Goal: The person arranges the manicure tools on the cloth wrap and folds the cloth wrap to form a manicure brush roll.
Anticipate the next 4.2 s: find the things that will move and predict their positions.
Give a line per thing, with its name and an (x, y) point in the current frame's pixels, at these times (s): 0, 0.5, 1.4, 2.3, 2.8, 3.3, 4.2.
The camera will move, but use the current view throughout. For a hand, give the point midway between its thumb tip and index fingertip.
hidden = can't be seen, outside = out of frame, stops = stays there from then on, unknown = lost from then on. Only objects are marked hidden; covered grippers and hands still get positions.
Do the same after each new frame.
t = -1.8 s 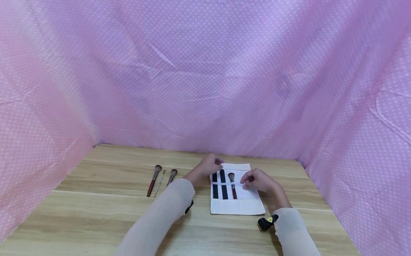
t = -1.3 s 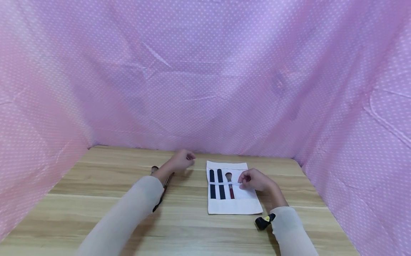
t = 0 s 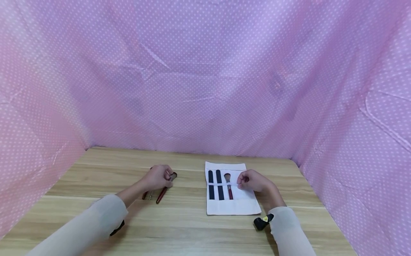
red-handled brush: (166, 188) (168, 187) (192, 173) (222, 164) (231, 166) stops
left hand: (170, 182) (172, 181) (193, 169) (220, 159) (229, 161) stops

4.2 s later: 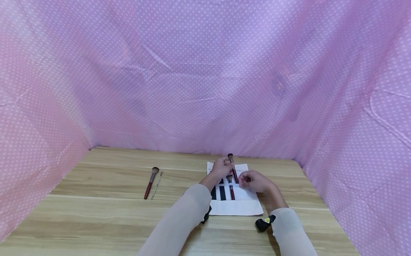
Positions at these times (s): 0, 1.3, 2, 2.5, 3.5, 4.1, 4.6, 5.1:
red-handled brush: (234, 169) (235, 173) (236, 177) (237, 184) (238, 187) stops
left hand: (232, 162) (233, 164) (234, 170) (236, 173) (236, 177) (220, 168) (202, 169) (184, 172)

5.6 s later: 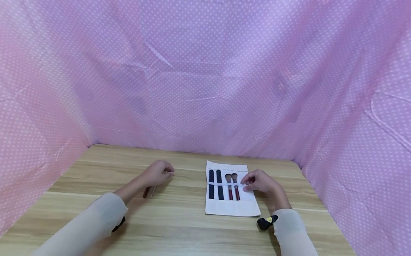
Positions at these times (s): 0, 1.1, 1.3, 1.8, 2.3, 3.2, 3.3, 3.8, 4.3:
thin metal cuticle pusher: (153, 191) (159, 188) (162, 188) (168, 187) (169, 186) (205, 172) (211, 171) (231, 168) (240, 168)
left hand: (170, 175) (162, 184) (166, 185) (171, 184) (174, 184) (207, 164) (213, 163) (231, 160) (238, 161)

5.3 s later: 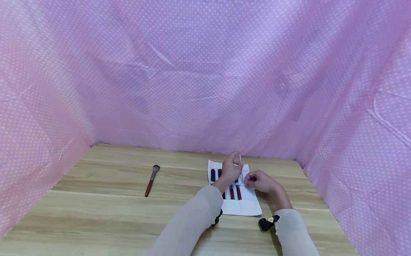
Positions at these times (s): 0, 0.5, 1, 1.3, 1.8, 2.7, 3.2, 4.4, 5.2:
thin metal cuticle pusher: (241, 169) (242, 171) (242, 177) (242, 180) (243, 183) (243, 187) stops
left hand: (241, 160) (242, 163) (242, 168) (242, 170) (241, 173) (240, 175) (221, 164) (156, 163) (160, 175)

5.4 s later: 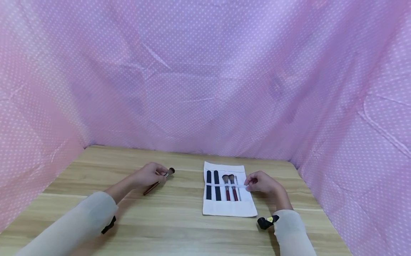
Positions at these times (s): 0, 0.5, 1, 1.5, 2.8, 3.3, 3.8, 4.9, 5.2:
red-handled brush: (159, 182) (180, 177) (203, 171) (228, 169) (244, 169) (243, 169) (243, 172) (243, 178) (243, 181)
left hand: (165, 178) (184, 173) (205, 165) (227, 162) (241, 162) (242, 161) (242, 164) (241, 171) (242, 172)

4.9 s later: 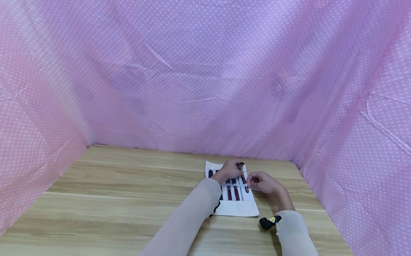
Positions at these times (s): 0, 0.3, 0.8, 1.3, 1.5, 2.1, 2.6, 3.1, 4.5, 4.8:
red-handled brush: (244, 178) (245, 181) (246, 187) stops
white cloth wrap: (231, 189) (231, 189) (231, 189) (231, 189) (231, 189) (231, 189) (230, 190) (228, 190) (216, 196) (210, 199)
left hand: (243, 171) (243, 172) (246, 177) (244, 178) (241, 176) (228, 174) (218, 185) (214, 186) (197, 202) (193, 213)
right hand: (249, 188) (250, 188) (250, 187) (250, 187) (250, 187) (248, 179) (236, 185) (226, 201) (220, 214) (226, 213)

